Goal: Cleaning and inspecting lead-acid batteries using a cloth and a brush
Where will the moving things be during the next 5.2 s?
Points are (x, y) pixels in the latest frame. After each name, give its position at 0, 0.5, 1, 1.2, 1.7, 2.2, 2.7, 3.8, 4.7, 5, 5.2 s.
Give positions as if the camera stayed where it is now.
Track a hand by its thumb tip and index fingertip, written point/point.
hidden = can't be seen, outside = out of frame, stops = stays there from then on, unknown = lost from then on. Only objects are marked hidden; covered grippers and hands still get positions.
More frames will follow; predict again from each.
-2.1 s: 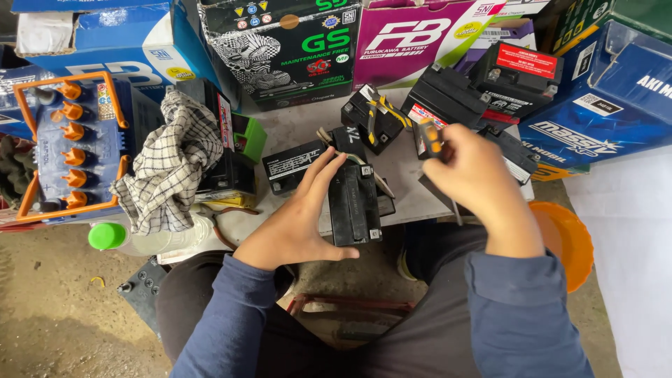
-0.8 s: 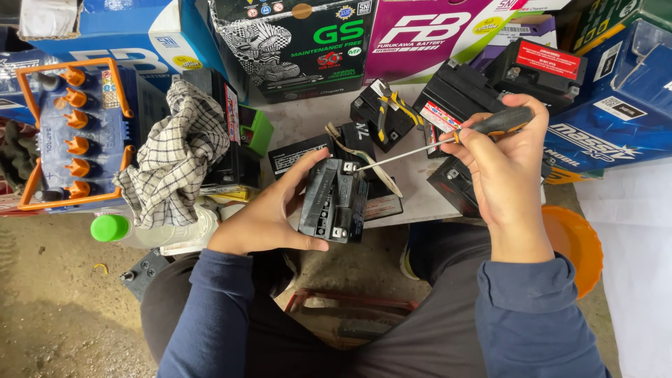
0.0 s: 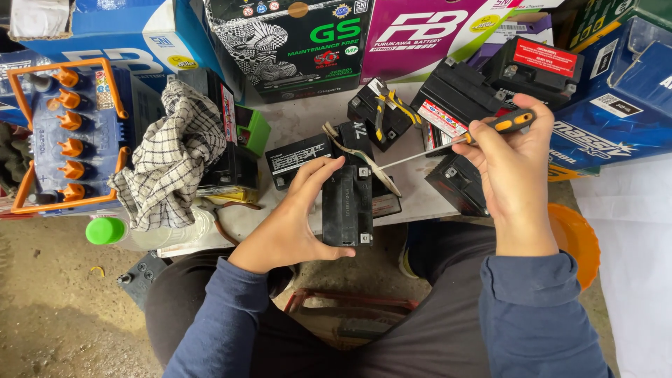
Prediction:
black and orange screwdriver: (458, 141) (455, 145) (453, 148) (454, 150) (455, 155) (455, 157) (454, 150) (451, 145) stops
right hand: (476, 125)/(513, 100) (474, 130)/(509, 112) (473, 132)/(508, 120) (473, 132)/(505, 124) (478, 141)/(509, 135) (478, 137)/(513, 128) (505, 129)/(519, 108) (513, 131)/(506, 103) (513, 116)/(509, 99) (520, 130)/(508, 101) (515, 114)/(511, 100)

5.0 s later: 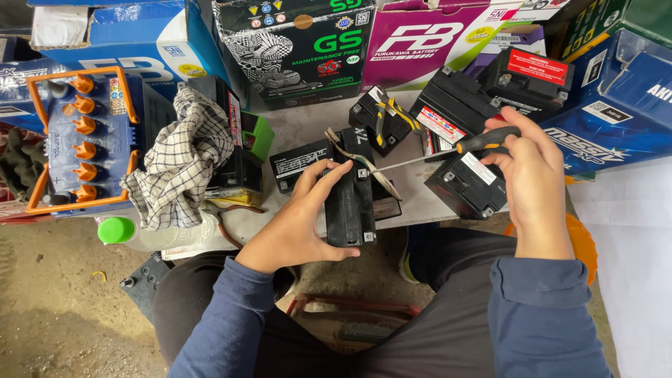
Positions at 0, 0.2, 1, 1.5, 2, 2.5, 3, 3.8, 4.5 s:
black and orange screwdriver: (448, 151) (449, 151) (451, 154) (450, 153) (451, 152) (454, 153) (456, 154) (453, 158) (474, 169)
left hand: (357, 256)/(350, 164) (356, 256)/(350, 164) (355, 256)/(350, 163) (357, 259)/(353, 160) (357, 257)/(353, 160) (360, 254)/(337, 151) (360, 254)/(339, 151) (358, 254)/(352, 162) (359, 254)/(353, 161)
right hand: (513, 140)/(501, 112) (508, 124)/(504, 111) (509, 128)/(509, 116) (510, 130)/(505, 115) (507, 135)/(507, 116) (507, 131)/(504, 118) (502, 131)/(502, 142) (500, 138)/(495, 138) (534, 154)/(538, 149)

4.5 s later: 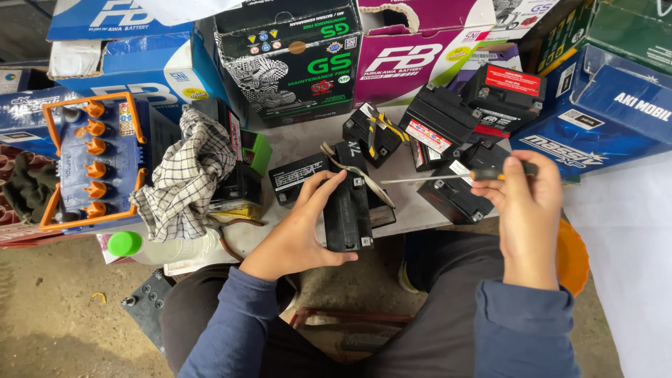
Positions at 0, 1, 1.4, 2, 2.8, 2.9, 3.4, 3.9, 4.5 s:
black and orange screwdriver: (460, 176) (451, 223) (451, 228) (447, 224) stops
right hand: (512, 160)/(516, 156) (497, 205)/(495, 200) (502, 208)/(490, 205) (504, 215)/(499, 186) (507, 214)/(503, 182) (503, 205)/(503, 183) (510, 199)/(504, 183) (514, 202)/(506, 179) (506, 206)/(504, 182)

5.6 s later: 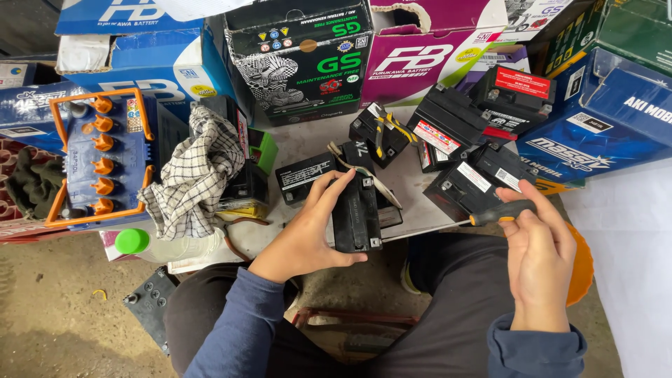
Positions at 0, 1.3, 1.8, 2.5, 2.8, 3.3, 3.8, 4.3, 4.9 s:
black and orange screwdriver: (460, 223) (459, 221) (459, 223) (458, 224) (461, 226) (459, 225) (499, 196) (429, 182) (420, 190)
left hand: (363, 260)/(354, 171) (364, 260)/(354, 170) (364, 260)/(354, 170) (365, 259)/(352, 169) (366, 259)/(351, 168) (366, 259)/(343, 163) (365, 260)/(341, 164) (366, 260)/(344, 164) (370, 263)/(348, 166)
right hand: (526, 216)/(518, 182) (517, 206)/(517, 186) (516, 212)/(514, 197) (512, 209)/(509, 201) (510, 223)/(512, 191) (501, 218)/(507, 200) (545, 194)/(560, 180) (450, 202)/(443, 193) (431, 197)/(425, 191)

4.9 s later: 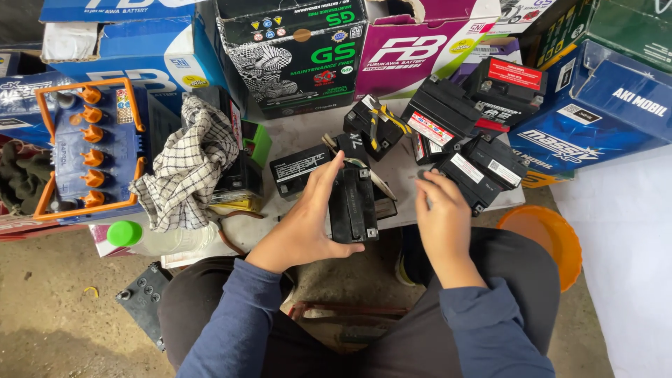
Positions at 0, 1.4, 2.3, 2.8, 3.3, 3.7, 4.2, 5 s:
worn toothbrush: (361, 164) (400, 184) (416, 245) (429, 254) (426, 266) (435, 260) (409, 271) (402, 211)
right hand: (422, 187)/(417, 180) (422, 216)/(413, 189) (440, 268)/(429, 244) (445, 280)/(440, 254) (453, 293)/(446, 269) (452, 289)/(448, 264) (426, 301)/(420, 270) (427, 245)/(419, 218)

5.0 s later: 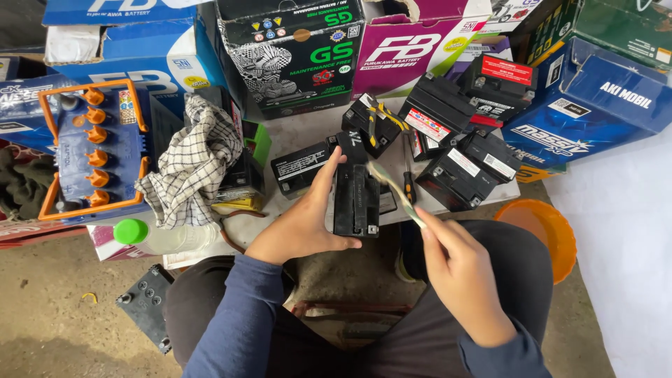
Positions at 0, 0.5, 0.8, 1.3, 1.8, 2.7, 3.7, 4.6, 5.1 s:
worn toothbrush: (402, 197) (382, 191) (378, 212) (378, 215) (383, 251) (393, 251) (378, 247) (425, 197) (403, 195)
left hand: (358, 247)/(336, 150) (359, 245)/(331, 152) (353, 250)/(332, 154) (353, 249)/(335, 156) (351, 248)/(335, 155) (363, 219)/(366, 174) (322, 178)/(330, 137) (368, 243)/(343, 153) (386, 228)/(318, 153)
right hand: (426, 233)/(418, 207) (406, 220)/(395, 194) (412, 232)/(391, 216) (414, 241)/(393, 217) (413, 279)/(396, 250) (421, 280)/(404, 251) (412, 271)/(395, 250) (414, 235)/(410, 211) (385, 215)/(386, 209)

